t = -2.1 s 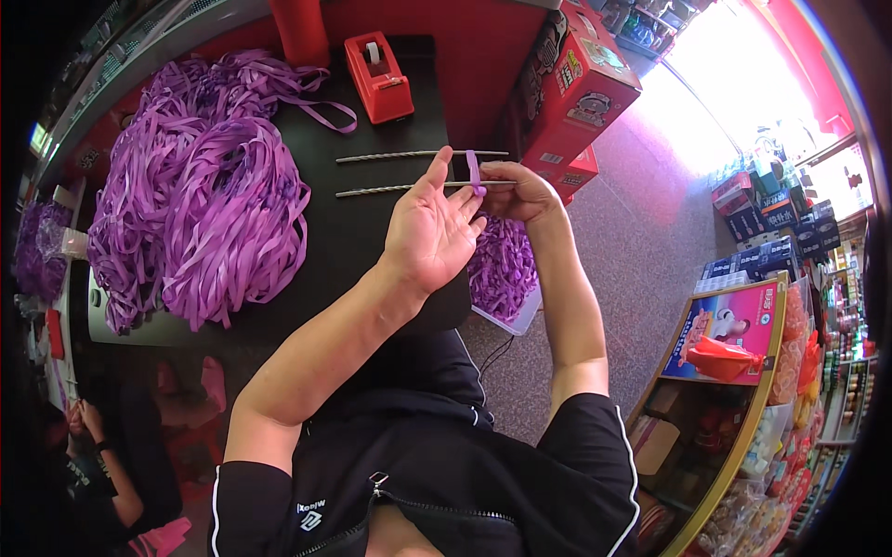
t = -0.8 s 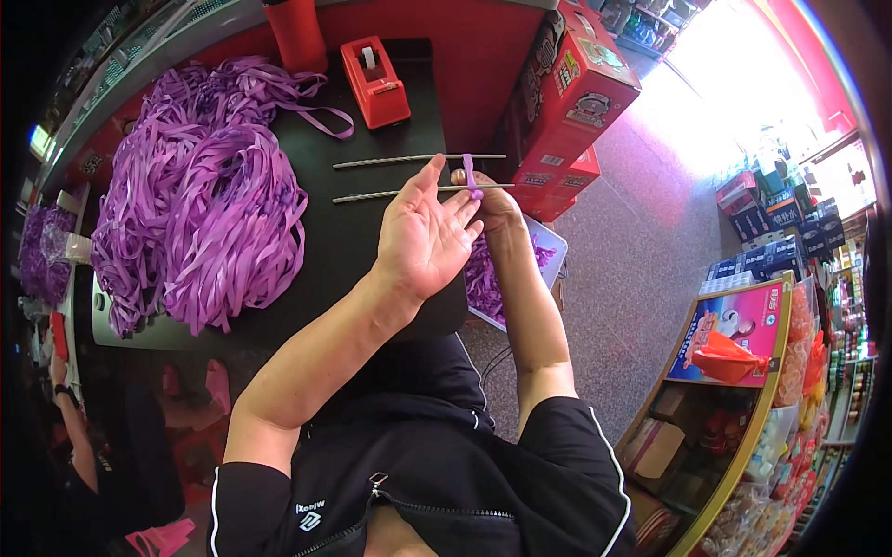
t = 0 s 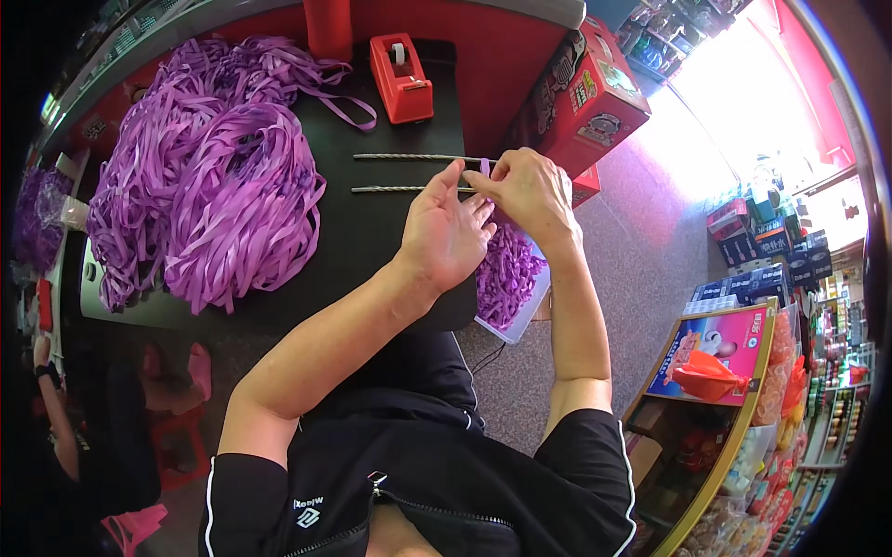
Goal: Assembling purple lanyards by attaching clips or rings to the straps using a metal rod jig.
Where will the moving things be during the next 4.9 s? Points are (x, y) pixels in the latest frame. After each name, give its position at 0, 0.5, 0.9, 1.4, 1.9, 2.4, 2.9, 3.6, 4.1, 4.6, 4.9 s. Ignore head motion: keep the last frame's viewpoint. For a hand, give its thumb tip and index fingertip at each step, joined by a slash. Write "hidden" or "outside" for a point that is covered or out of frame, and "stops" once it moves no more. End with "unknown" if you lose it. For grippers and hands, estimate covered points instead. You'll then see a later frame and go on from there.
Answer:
purple lanyard strap: (485, 168) (486, 178) (486, 180) (488, 179) (490, 183) (533, 200) hidden hidden hidden hidden hidden
purple lanyard strap: hidden hidden hidden hidden hidden hidden hidden hidden (163, 194) (277, 226) (536, 177)
left hand: (450, 166)/(473, 161) (448, 165)/(471, 158) (441, 161)/(468, 160) (447, 159)/(471, 160) (455, 201)/(466, 185) (448, 204)/(461, 190) (448, 220)/(466, 196) (247, 385)/(246, 370) (202, 361)/(196, 353) (243, 269)/(216, 212) (224, 249)/(211, 208)
right hand: (481, 177)/(507, 180) (498, 172)/(502, 172) (502, 182)/(503, 181) (485, 171)/(480, 185) (495, 156)/(494, 157) (531, 173)/(526, 171) (537, 222)/(548, 214) (280, 142)/(299, 131) (173, 190)/(190, 181) (402, 143)/(390, 185) (698, 81)/(669, 87)

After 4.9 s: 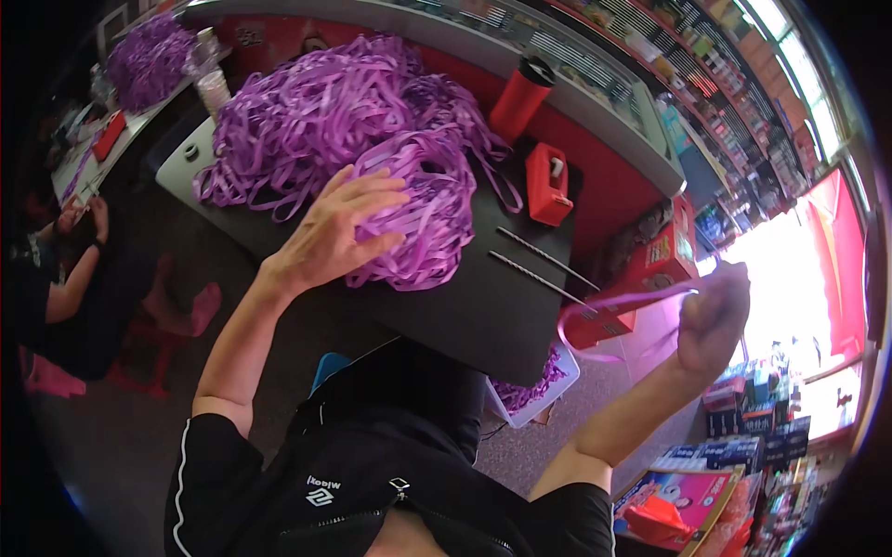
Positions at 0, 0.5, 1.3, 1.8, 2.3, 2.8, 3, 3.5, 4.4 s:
purple lanyard strap: (634, 298) (614, 302) (562, 281) (570, 287) (560, 292) (558, 291) (558, 291) (552, 296) (545, 297)
left hand: (400, 235)/(409, 200) (624, 305)/(627, 296) (580, 251)/(584, 254) (576, 276)/(572, 270) stops
right hand: (731, 273)/(716, 273) (654, 306)/(651, 290) (574, 293)/(575, 289) (571, 294)/(570, 289) (569, 286)/(571, 273) (550, 290)/(552, 285) (547, 291)/(548, 287) (525, 312)/(527, 309) (522, 313)/(519, 314)

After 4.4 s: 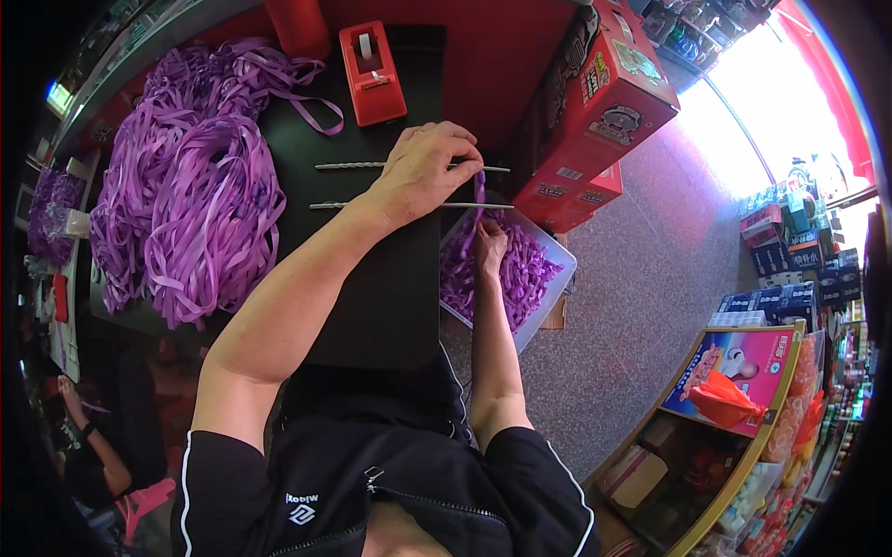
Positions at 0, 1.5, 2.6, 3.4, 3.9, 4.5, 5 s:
purple lanyard strap: (478, 199) (465, 219) (467, 242) (470, 254) (472, 299) (506, 106) (478, 142)
right hand: (476, 221)/(475, 222) (455, 262)/(464, 265) (456, 318)/(457, 311) (451, 371)/(454, 364) (456, 427)/(465, 420) outside (501, 65)/(472, 73)

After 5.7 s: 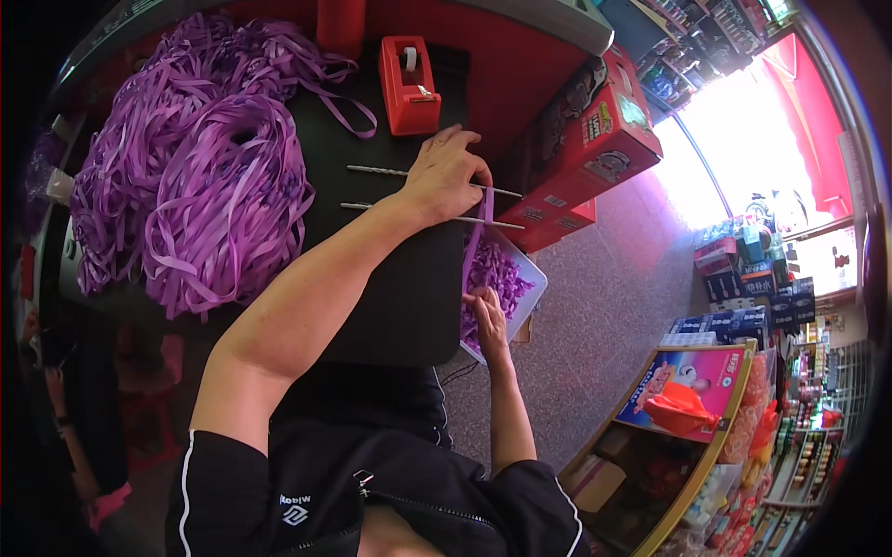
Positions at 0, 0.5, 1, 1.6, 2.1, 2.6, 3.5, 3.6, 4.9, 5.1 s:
purple lanyard strap: (477, 234) (496, 238) (503, 178) (494, 206) (490, 207) (488, 209) hidden hidden hidden hidden
left hand: (470, 190)/(482, 184) (478, 191)/(490, 186) (477, 193)/(487, 184) (478, 191)/(489, 182) (477, 176)/(488, 164) (500, 174)/(518, 201) (478, 174)/(508, 182) (481, 175)/(508, 185) (477, 169)/(520, 161) (470, 168)/(517, 160)
right hand: (475, 301)/(465, 299) (547, 319)/(512, 299) (548, 129)/(511, 132) (499, 211)/(480, 211) (525, 214)/(491, 231) (537, 200)/(493, 225) (442, 67)/(446, 82) (448, 66)/(451, 81) (449, 105)/(448, 112) (450, 105)/(446, 111)

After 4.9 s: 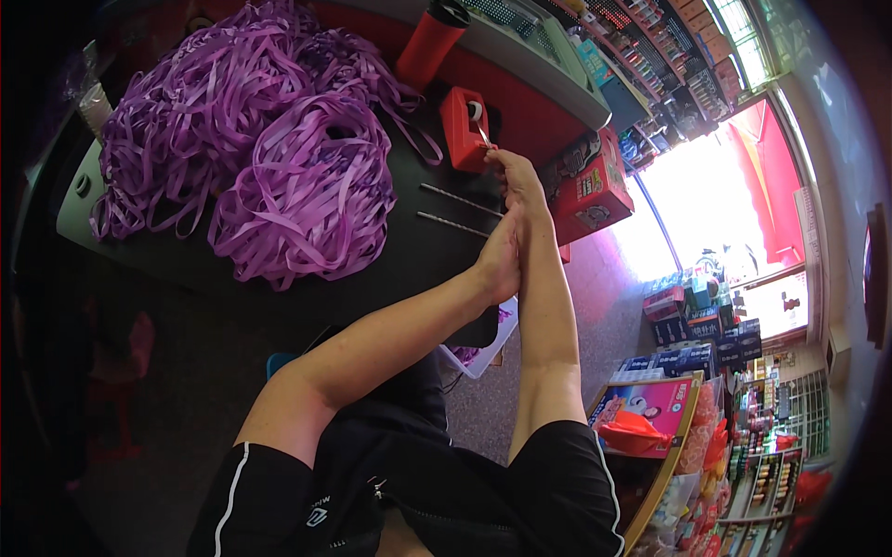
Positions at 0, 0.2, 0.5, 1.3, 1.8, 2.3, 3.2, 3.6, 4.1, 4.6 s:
small piece of clear tape: (484, 136) (484, 138) (476, 140) (523, 232) (527, 233) (524, 235) (505, 225) stops
left hand: (516, 204)/(545, 202) (510, 202)/(542, 201) (499, 200)/(529, 207) (514, 217)/(518, 219) (516, 226)/(515, 228) (509, 217)/(512, 216) (506, 210)/(511, 210) stops
right hand: (489, 151)/(485, 156) (487, 151)/(482, 154) (483, 147)/(477, 153) (527, 230)/(519, 237) (548, 214)/(527, 224) (535, 231)/(527, 228) (509, 229)/(511, 229) stops

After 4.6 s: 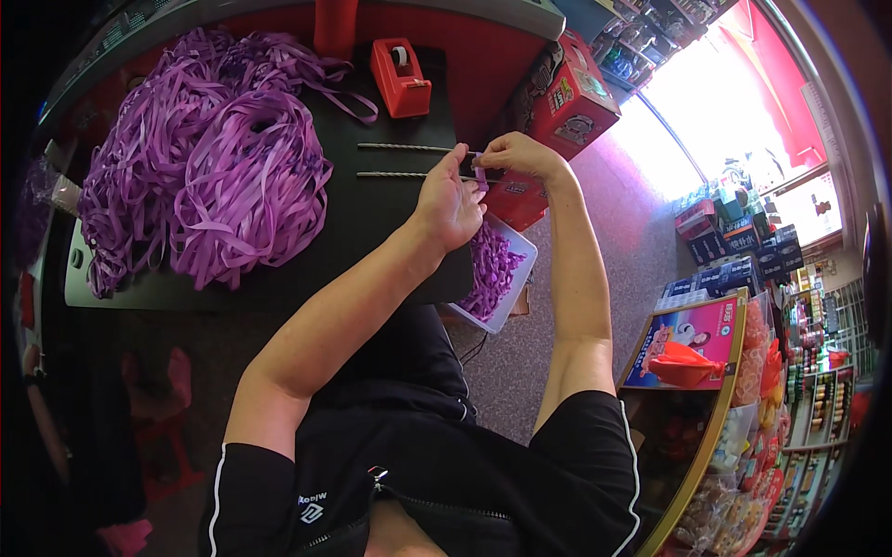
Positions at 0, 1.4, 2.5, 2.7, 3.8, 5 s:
left hand: (457, 145)/(472, 146) (473, 152)/(481, 165) (465, 159)/(469, 151) (466, 158)/(472, 150) (458, 160)/(465, 158) (456, 160)/(469, 158)
right hand: (477, 162)/(488, 170) (486, 159)/(482, 169) (481, 162)/(483, 171) (480, 165)/(487, 172) (470, 184)/(454, 179) (489, 171)/(478, 175)

